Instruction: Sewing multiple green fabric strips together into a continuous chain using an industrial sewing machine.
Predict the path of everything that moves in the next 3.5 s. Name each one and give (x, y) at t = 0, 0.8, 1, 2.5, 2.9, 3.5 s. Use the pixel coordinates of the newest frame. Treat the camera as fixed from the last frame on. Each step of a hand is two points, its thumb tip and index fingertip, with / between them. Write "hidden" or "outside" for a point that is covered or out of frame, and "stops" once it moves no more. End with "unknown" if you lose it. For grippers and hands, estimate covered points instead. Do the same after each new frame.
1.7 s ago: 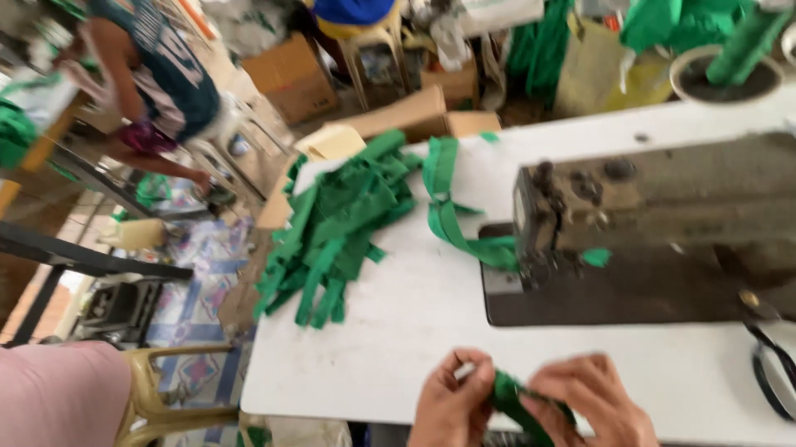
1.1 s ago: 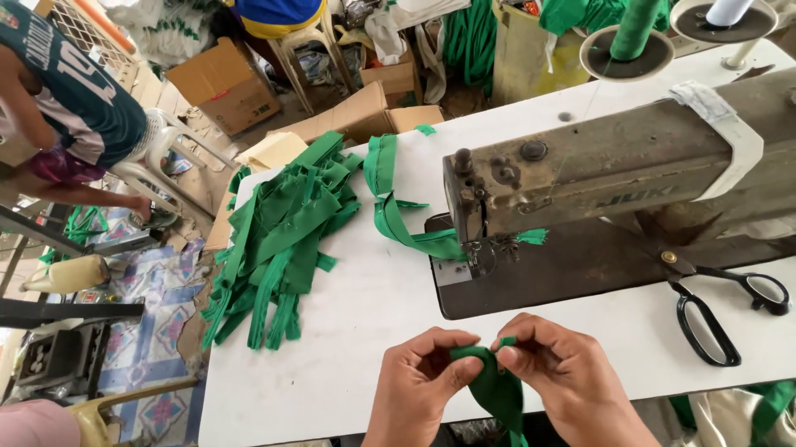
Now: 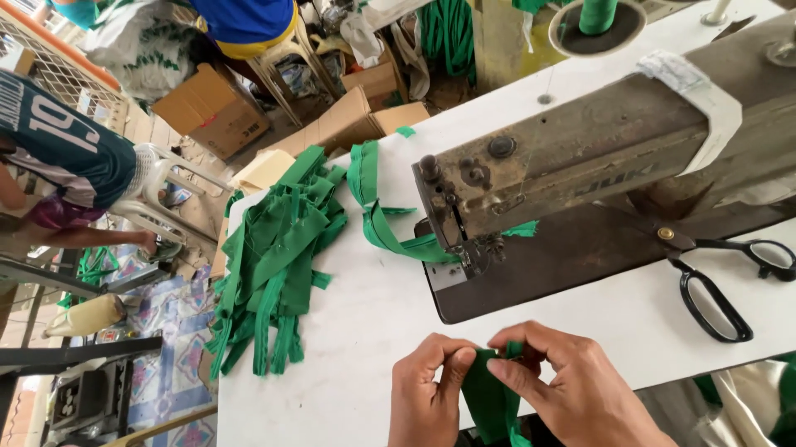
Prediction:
green fabric strip with zipper: (490, 395) (471, 389) (464, 383) hidden (375, 343) (381, 337)
left hand: (469, 346)/(475, 361) (480, 368)/(464, 346) (481, 381)/(458, 349) (399, 440)/(375, 424) (463, 282)/(465, 290) (464, 309)/(469, 291)
right hand: (495, 363)/(493, 365) (491, 362)/(499, 369) (484, 376)/(492, 375) (473, 366)/(488, 354) (469, 316)/(476, 312) (468, 347)/(475, 307)

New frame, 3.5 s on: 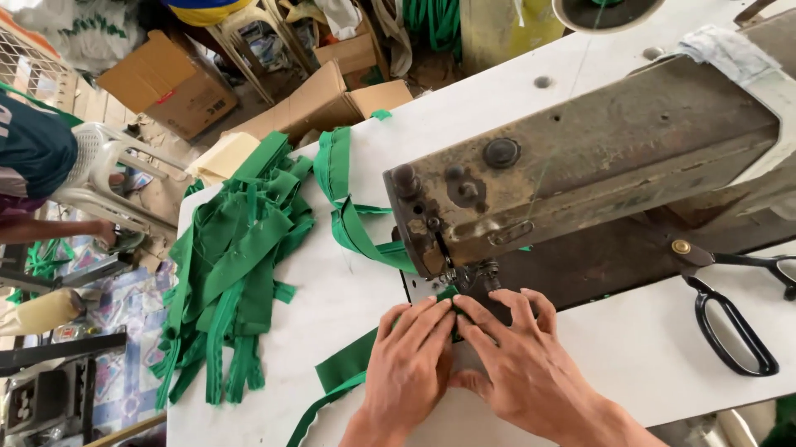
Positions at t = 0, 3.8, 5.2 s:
green fabric strip with zipper: (348, 366) (393, 297) (456, 366)
left hand: (446, 332)/(453, 310) (363, 323)/(368, 324) (433, 333)/(436, 295)
right hand: (451, 374)/(459, 325) (695, 319)/(715, 317) (469, 318)/(451, 301)

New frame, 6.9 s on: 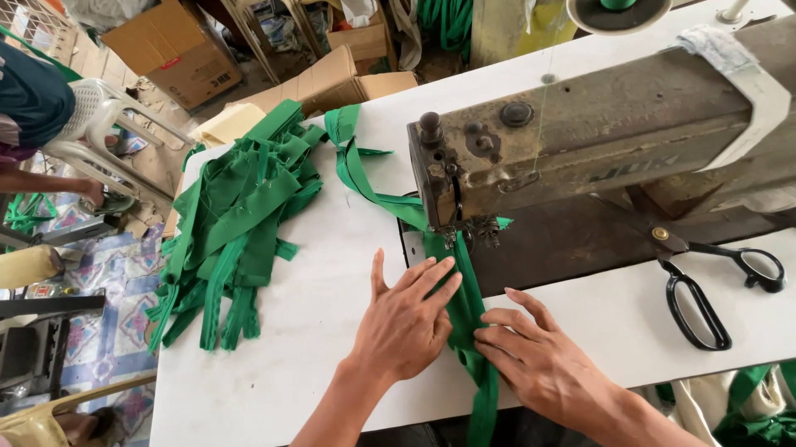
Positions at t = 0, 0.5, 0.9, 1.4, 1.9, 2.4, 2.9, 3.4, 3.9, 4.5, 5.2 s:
green fabric strip with zipper: (466, 317) (462, 299) (461, 298) (461, 292) (461, 271) (456, 265) (459, 271) (452, 265) (455, 278) (452, 268) (449, 256)
left hand: (441, 310)/(457, 278) (440, 306)/(456, 278) (441, 297)/(452, 272) (438, 299)/(453, 254) (455, 287)/(460, 291) (458, 297)/(464, 297) (464, 309)/(466, 318) (456, 317)/(462, 311) (451, 305)/(451, 279) (444, 277)/(446, 254) (450, 304)/(457, 300)
right hand: (486, 356)/(478, 348) (483, 344)/(469, 333) (487, 321)/(466, 314) (483, 297)/(464, 292) (473, 288)/(463, 283) (483, 296)/(470, 290) (486, 319)/(478, 313) (480, 334)/(469, 327) (483, 340)/(467, 326) (476, 308)/(465, 299) (479, 309)/(464, 301)

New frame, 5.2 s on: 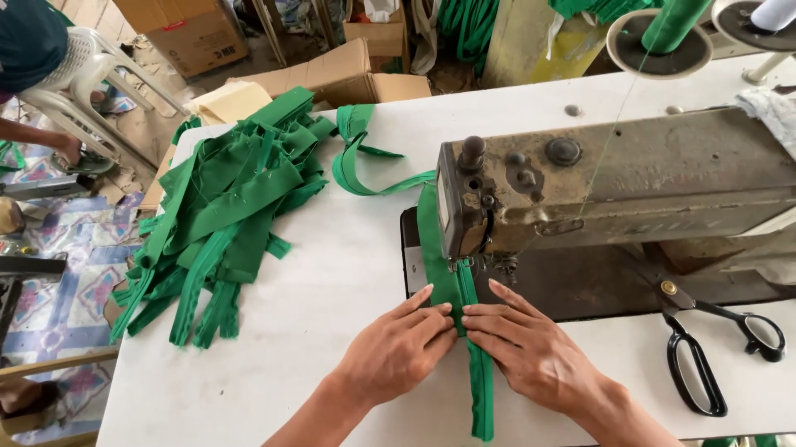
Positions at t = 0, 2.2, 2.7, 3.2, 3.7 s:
green fabric strip with zipper: (453, 283) (438, 253) (428, 223) (426, 206) (427, 205)
left hand: (448, 335)/(455, 331) (441, 349)/(448, 301) (438, 312)/(443, 278) (432, 288)/(442, 265) (430, 286)/(442, 264)
right hand: (477, 344)/(463, 334) (469, 331)/(464, 320) (473, 315)/(462, 303) (470, 311)/(460, 304) (513, 366)/(512, 339)

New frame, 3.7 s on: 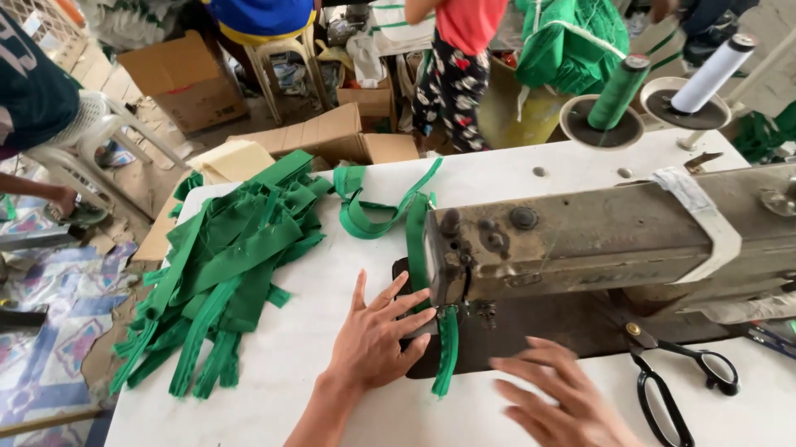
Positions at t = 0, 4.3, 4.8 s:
green fabric strip with zipper: (420, 261) (395, 278) (396, 275)
left hand: (425, 335)/(436, 314) (439, 359)/(441, 313) (275, 249)/(273, 237)

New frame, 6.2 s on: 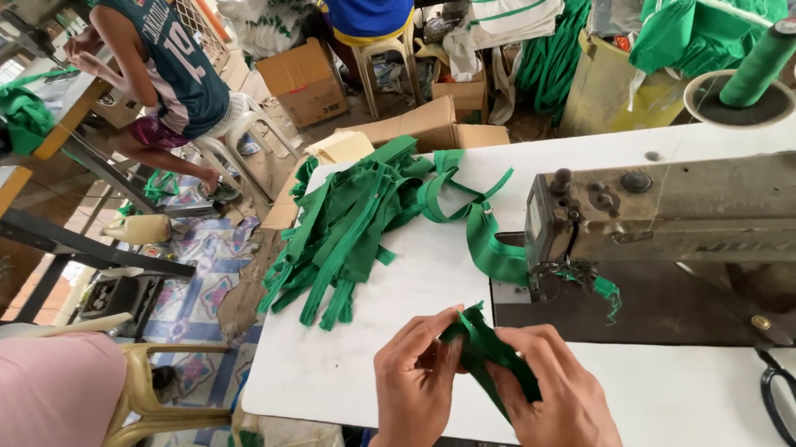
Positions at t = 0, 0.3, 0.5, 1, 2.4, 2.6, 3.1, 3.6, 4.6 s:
green fabric strip with zipper: (488, 354) (480, 355) (476, 361) (476, 392) (522, 409) (524, 413) (524, 411) (515, 409) (447, 318)
left hand: (458, 337)/(462, 310) (465, 335)/(467, 322) (471, 341)/(472, 333) (464, 353)/(480, 356) (510, 376)/(514, 363) (521, 391)/(520, 382) (520, 383)/(516, 397) (505, 386)/(505, 382) (531, 304)/(534, 304)
right hand: (497, 370)/(496, 334) (506, 359)/(500, 322) (495, 353)/(492, 329) (505, 376)/(497, 366) (534, 395)/(528, 389) (534, 396)/(528, 397) (535, 393)/(536, 410) (535, 399)/(533, 406) (530, 349)/(527, 334)

